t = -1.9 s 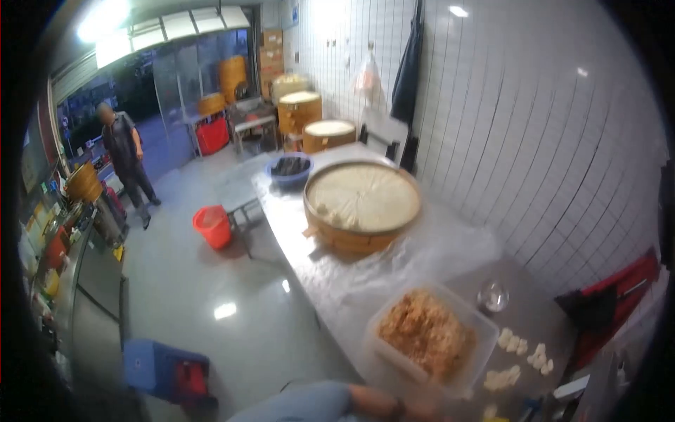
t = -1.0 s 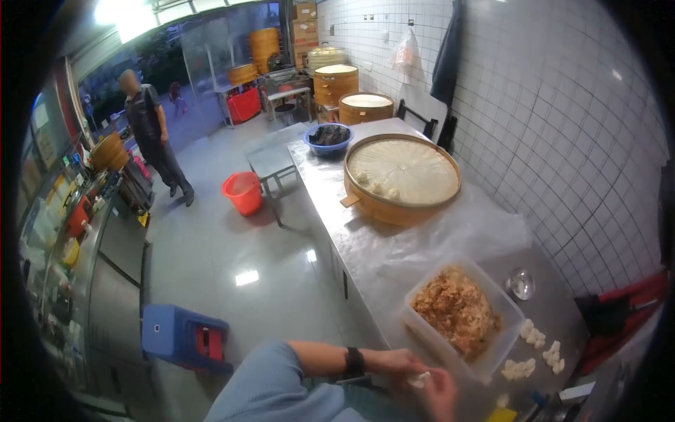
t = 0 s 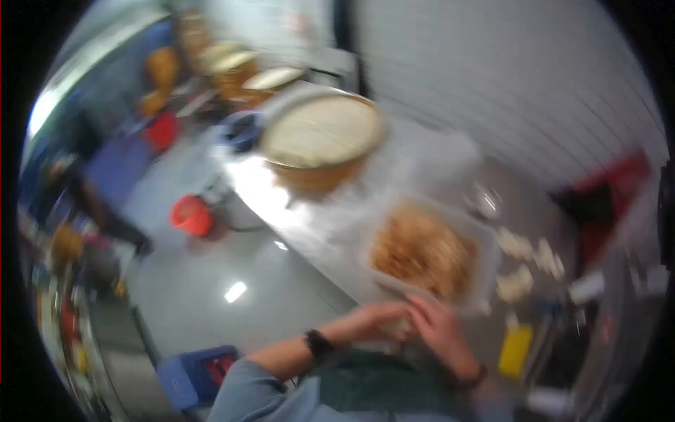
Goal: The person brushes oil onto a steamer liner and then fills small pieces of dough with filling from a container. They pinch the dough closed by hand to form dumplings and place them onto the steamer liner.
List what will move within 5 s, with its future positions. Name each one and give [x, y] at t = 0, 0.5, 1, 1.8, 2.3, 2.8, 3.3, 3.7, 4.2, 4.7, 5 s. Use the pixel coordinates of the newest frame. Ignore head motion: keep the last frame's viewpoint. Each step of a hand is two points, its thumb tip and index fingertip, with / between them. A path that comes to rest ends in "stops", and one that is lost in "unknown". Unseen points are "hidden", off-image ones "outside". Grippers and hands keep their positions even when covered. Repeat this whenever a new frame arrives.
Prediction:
white dough piece (dumpling): [402, 328] [378, 304] [353, 287] [364, 251] [364, 249] [358, 259] [372, 255] [365, 257] [384, 256] [377, 270] [376, 275]
metal fork: hidden hidden [432, 269] [432, 267] [438, 263] [420, 265] [432, 255] [427, 265] [427, 276] hidden hidden
left hand: [396, 307]/[413, 314] [384, 304]/[394, 301] [360, 282]/[369, 274] [370, 248]/[373, 242] [375, 255]/[375, 241] [368, 259]/[368, 251] [376, 246]/[381, 245] [369, 249]/[374, 246] [395, 259]/[394, 248] [374, 260]/[384, 255] [376, 265]/[386, 262]
right hand: [417, 313]/[414, 300] [434, 290]/[441, 282] [455, 284]/[458, 286] [446, 274]/[447, 275] [450, 276]/[452, 277] [438, 277]/[438, 279] [440, 266]/[441, 267] [442, 274]/[444, 274] [448, 285]/[446, 283] [440, 279]/[440, 276] [411, 277]/[409, 268]

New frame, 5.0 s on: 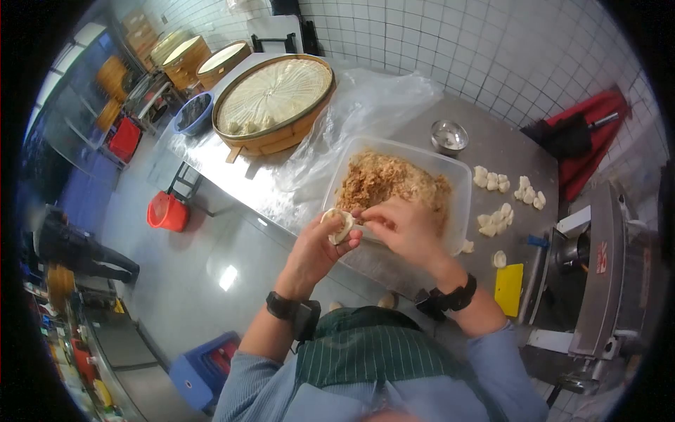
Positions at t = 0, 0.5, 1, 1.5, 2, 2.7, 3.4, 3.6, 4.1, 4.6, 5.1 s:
white dough piece (dumpling): [339, 226] [345, 240] [339, 246] [334, 247] [325, 250] [265, 261] [205, 233] [187, 212] [190, 171] [243, 108] [286, 111]
left hand: [336, 215]/[349, 211] [345, 235]/[359, 220] [336, 240]/[351, 229] [326, 242]/[341, 230] [315, 245]/[334, 235] [258, 263]/[273, 248] [198, 230]/[213, 223] [175, 200]/[193, 202] [179, 153]/[200, 169] [185, 125]/[208, 135] [190, 140]/[206, 154]
right hand: [376, 222]/[373, 213] [361, 235]/[360, 225] [350, 245]/[351, 237] [343, 244]/[344, 237] [334, 252]/[336, 244] [263, 262]/[265, 255] [198, 230]/[198, 225] [184, 203]/[184, 199] [185, 161]/[184, 158] [241, 105]/[244, 104] [285, 104]/[287, 104]

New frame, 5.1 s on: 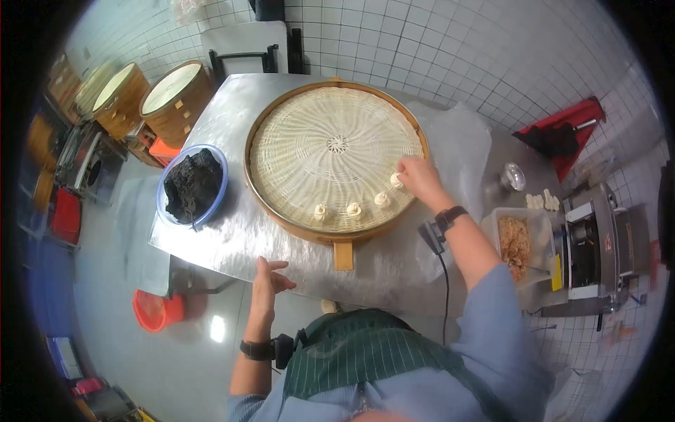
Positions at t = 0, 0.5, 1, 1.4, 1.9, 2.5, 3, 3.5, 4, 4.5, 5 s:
white dough piece (dumpling): [551, 258] [551, 258] [551, 258] [549, 256] [551, 270] [524, 303] [531, 287] [531, 286] [529, 285] [527, 285] [523, 284]
left hand: [258, 257]/[286, 265] [300, 251]/[323, 262] [451, 284]/[446, 298] [496, 305]/[490, 308] [479, 320]/[468, 324] [525, 301]/[521, 300] [529, 287]/[522, 289] [529, 285]/[524, 289] [531, 300]/[537, 300] [529, 311]/[523, 301] [529, 281]/[524, 274]
right hand: [402, 173]/[403, 172] [455, 169]/[451, 162] [563, 259]/[564, 256] [546, 257]/[550, 252] [550, 270]/[548, 268] [528, 299]/[525, 296] [540, 298]/[538, 292] [538, 286]/[538, 282] [541, 311]/[537, 309] [533, 263]/[533, 263] [548, 267]/[548, 268]

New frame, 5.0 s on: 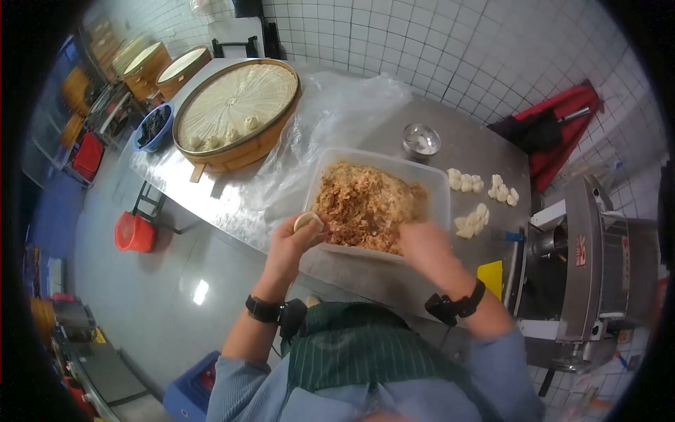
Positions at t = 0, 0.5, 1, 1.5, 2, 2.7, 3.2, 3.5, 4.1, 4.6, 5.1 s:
white dough piece (dumpling): [308, 224] [302, 222] [345, 216] [314, 217] [309, 223] [332, 231] [351, 255] [372, 267] [381, 269] [369, 264] [364, 260]
left hand: [314, 220]/[321, 215] [304, 217]/[312, 211] [354, 215]/[354, 214] [322, 216]/[321, 206] [305, 210]/[314, 207] [335, 227]/[342, 215] [348, 248]/[363, 234] [373, 266]/[384, 248] [382, 268]/[397, 257] [368, 259]/[381, 250] [353, 249]/[371, 245]
right hand: [410, 240]/[411, 241] [402, 244]/[405, 244] [410, 243]/[405, 241] [401, 236]/[402, 237] [407, 236]/[401, 235] [412, 237]/[409, 238] [374, 264]/[374, 250] [391, 270]/[394, 258] [396, 270]/[400, 260] [387, 261]/[390, 255] [381, 262]/[382, 254]

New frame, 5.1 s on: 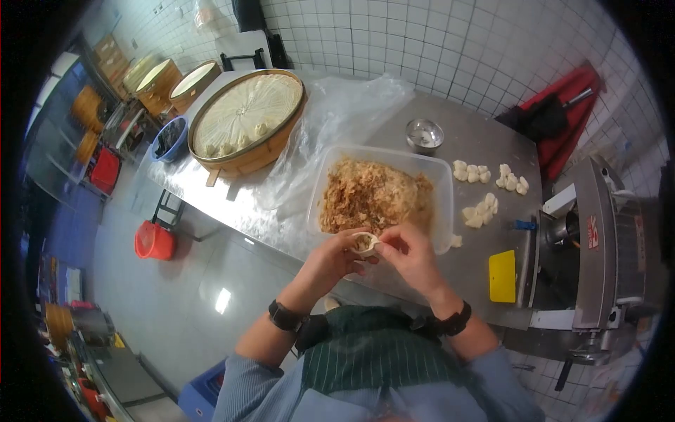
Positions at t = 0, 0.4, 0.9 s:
white dough piece (dumpling): [364, 245] [368, 254] [367, 258]
left hand: [352, 234]/[371, 230] [367, 242]/[379, 240] [370, 254]/[378, 244]

